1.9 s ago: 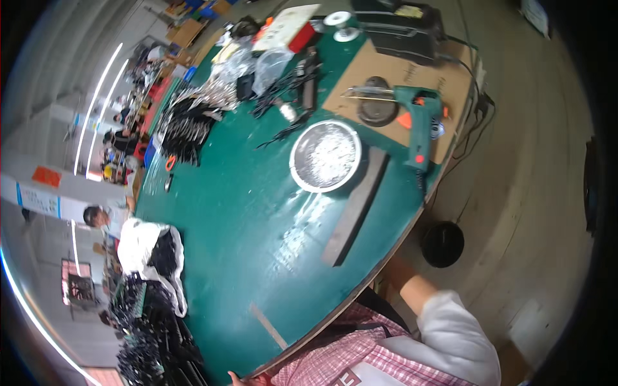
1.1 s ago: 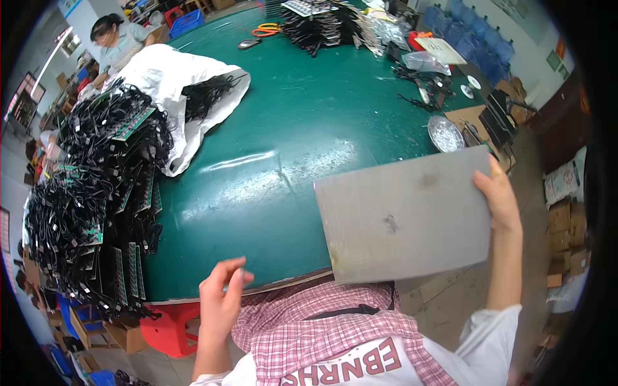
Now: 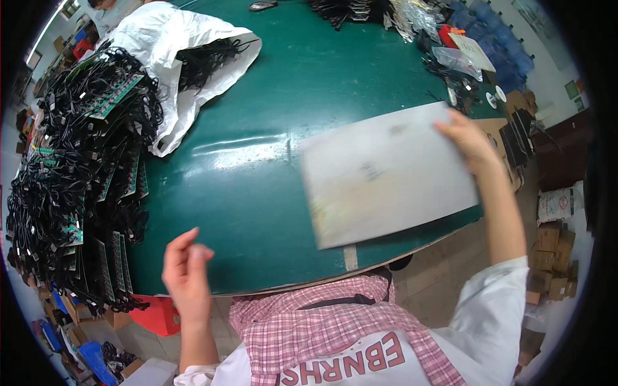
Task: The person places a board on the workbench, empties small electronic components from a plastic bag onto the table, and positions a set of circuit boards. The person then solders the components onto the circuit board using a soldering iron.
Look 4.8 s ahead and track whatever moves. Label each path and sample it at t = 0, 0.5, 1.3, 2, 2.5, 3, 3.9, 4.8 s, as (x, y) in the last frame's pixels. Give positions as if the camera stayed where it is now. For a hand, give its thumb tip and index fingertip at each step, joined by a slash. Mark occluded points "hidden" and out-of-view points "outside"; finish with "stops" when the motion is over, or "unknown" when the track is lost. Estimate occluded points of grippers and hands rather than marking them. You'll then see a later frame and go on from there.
grey rectangular board: (388, 178) (331, 197) (362, 193) (371, 193) (371, 193) (375, 199) stops
long dark bar: (458, 195) (455, 199) (462, 196) (463, 195) (463, 183) (443, 161) (450, 140) (448, 139)
metal bowl of clear LEDs: (469, 148) (469, 148) (469, 148) (469, 148) (469, 148) (462, 127) (455, 106) (455, 109)
clear plastic bag: (457, 62) (457, 62) (457, 62) (457, 62) (457, 62) (457, 62) (457, 62) (462, 33)
left hand: (202, 251)/(194, 231) (320, 256)/(309, 205) (358, 248)/(350, 202) (369, 246)/(362, 201) (360, 248)/(361, 209) unknown
right hand: (434, 122)/(430, 116) (443, 212)/(443, 185) (446, 220)/(446, 200) (452, 212)/(454, 192) (450, 196)/(453, 178) (424, 169)/(428, 152) (437, 145)/(433, 121) (467, 26)/(467, 28)

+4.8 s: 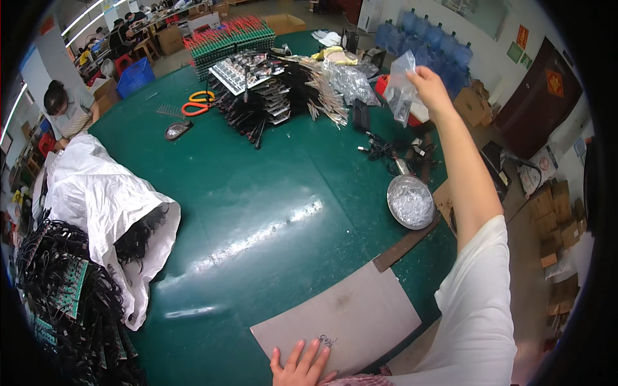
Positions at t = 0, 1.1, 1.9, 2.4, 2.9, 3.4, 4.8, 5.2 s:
clear plastic bag: (402, 87) (216, 305) (190, 333) (189, 346) (197, 341) (203, 351) (210, 338) (202, 341)
bunch of small electronic components: hidden (203, 332) (192, 354) (195, 370) (206, 374) stops
left hand: (331, 372)/(326, 348) (170, 302)/(181, 289) (154, 331)/(163, 322) (162, 354)/(161, 335) (169, 371)/(156, 328) (189, 375)/(169, 347) (168, 368)/(151, 345) (161, 362)/(150, 349)
right hand: (405, 75)/(406, 77) (255, 303)/(248, 294) (231, 330)/(222, 318) (230, 339)/(219, 337) (238, 337)/(224, 331) (243, 346)/(226, 342) (248, 332)/(235, 326) (240, 344)/(225, 324)

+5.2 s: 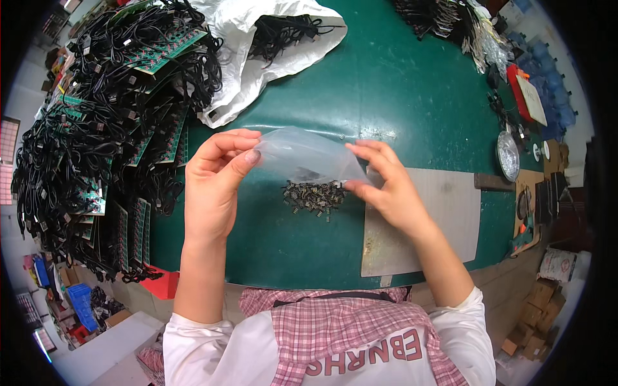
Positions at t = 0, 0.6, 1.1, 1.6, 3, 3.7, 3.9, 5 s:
clear plastic bag: (309, 158) (326, 157) (321, 161) (322, 149) (333, 108) (371, 179) (368, 125) (337, 132)
left hand: (257, 155)/(252, 133) (265, 142)/(269, 121) (262, 134)/(264, 126) (256, 145)/(254, 128) (305, 179)/(303, 154) (275, 161)/(286, 154) (289, 171)/(292, 160) (268, 100)/(267, 99)
right hand: (352, 178)/(349, 149) (358, 156)/(344, 141) (361, 153)/(347, 137) (368, 155)/(356, 133) (378, 138)/(366, 124) (382, 153)/(383, 126) (387, 141)/(385, 131) (389, 143)/(385, 138)

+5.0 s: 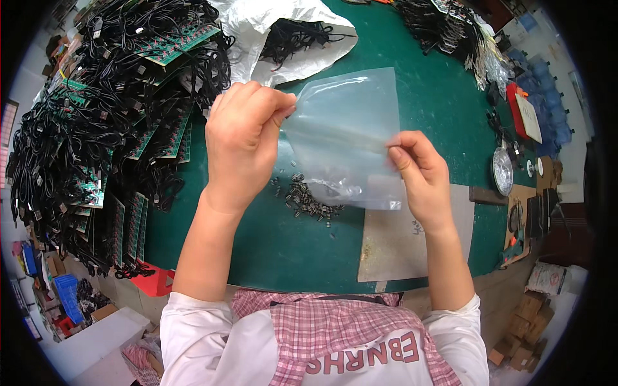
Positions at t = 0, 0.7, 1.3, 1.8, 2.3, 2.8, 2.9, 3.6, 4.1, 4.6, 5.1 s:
clear plastic bag: (346, 140) (359, 140) (361, 139) (362, 149) (367, 144) (382, 140) (377, 142) (370, 123) (361, 120) (351, 124) (333, 122)
left hand: (282, 104)/(281, 102) (305, 116)/(315, 99) (298, 121)/(307, 104) (302, 126)/(302, 116) (324, 130)/(326, 125) (339, 128)/(336, 123) (343, 135)/(339, 121) (346, 148)/(344, 151) (349, 157)/(339, 156) (345, 166)/(345, 167) (327, 165)/(317, 171)
right hand: (393, 154)/(390, 148) (381, 141)/(371, 133) (380, 136)/(370, 129) (377, 146)/(370, 140) (371, 138)/(369, 128) (393, 133)/(391, 130) (400, 128)/(397, 127) (357, 169)/(376, 126) (369, 152)/(370, 146) (376, 133)/(379, 139) (360, 143)/(371, 140)

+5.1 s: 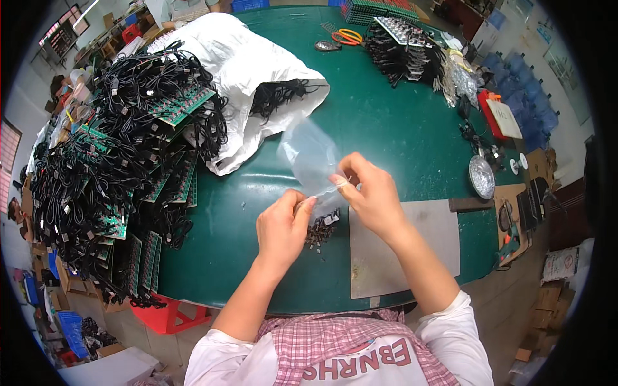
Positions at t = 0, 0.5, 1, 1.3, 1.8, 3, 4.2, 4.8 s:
clear plastic bag: (312, 164) (301, 167) (328, 163) (328, 176) (309, 182) (333, 205) (346, 199) (340, 228)
left hand: (310, 200)/(304, 206) (304, 201)/(310, 189) (285, 166)/(277, 158) (288, 174)/(288, 166) (270, 178)/(270, 169) (319, 175)/(310, 162) (333, 162)/(322, 146) (329, 185)/(326, 173)
right hand: (335, 179)/(345, 175) (353, 178)/(352, 160) (338, 205)/(334, 202) (360, 173)/(365, 146) (385, 134)/(377, 135) (340, 137)/(328, 141) (352, 143)/(351, 155) (334, 171)/(331, 170)

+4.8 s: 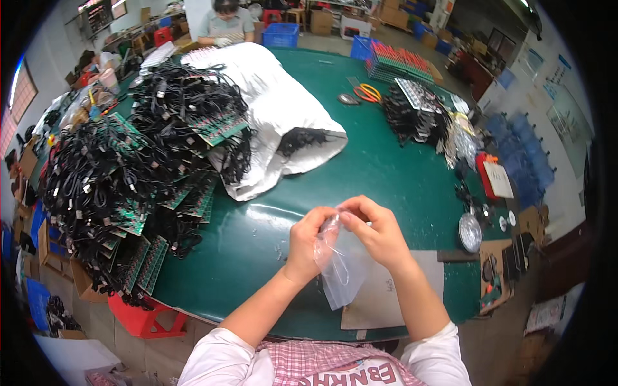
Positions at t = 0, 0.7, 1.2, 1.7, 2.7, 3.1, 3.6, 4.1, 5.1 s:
clear plastic bag: (343, 262) (359, 240) (359, 212) (381, 239) (391, 242) (377, 235) (261, 271) (164, 328) (147, 304)
small white paper label: hidden hidden (332, 256) (332, 256) (332, 252) (309, 237) hidden hidden (150, 318)
left hand: (338, 225)/(338, 214) (311, 253)/(312, 233) (271, 241)/(270, 222) (312, 261)/(311, 244) (326, 254)/(322, 251) (301, 230)/(305, 230) (228, 274)/(242, 263) (164, 341)/(166, 337) (154, 325)/(149, 315)
right hand: (345, 214)/(342, 212) (371, 184)/(373, 184) (369, 177)/(372, 175) (419, 190)/(413, 193) (432, 214)/(428, 207) (424, 213)/(419, 210) (295, 230)/(293, 230) (203, 283)/(196, 283) (219, 286)/(210, 284)

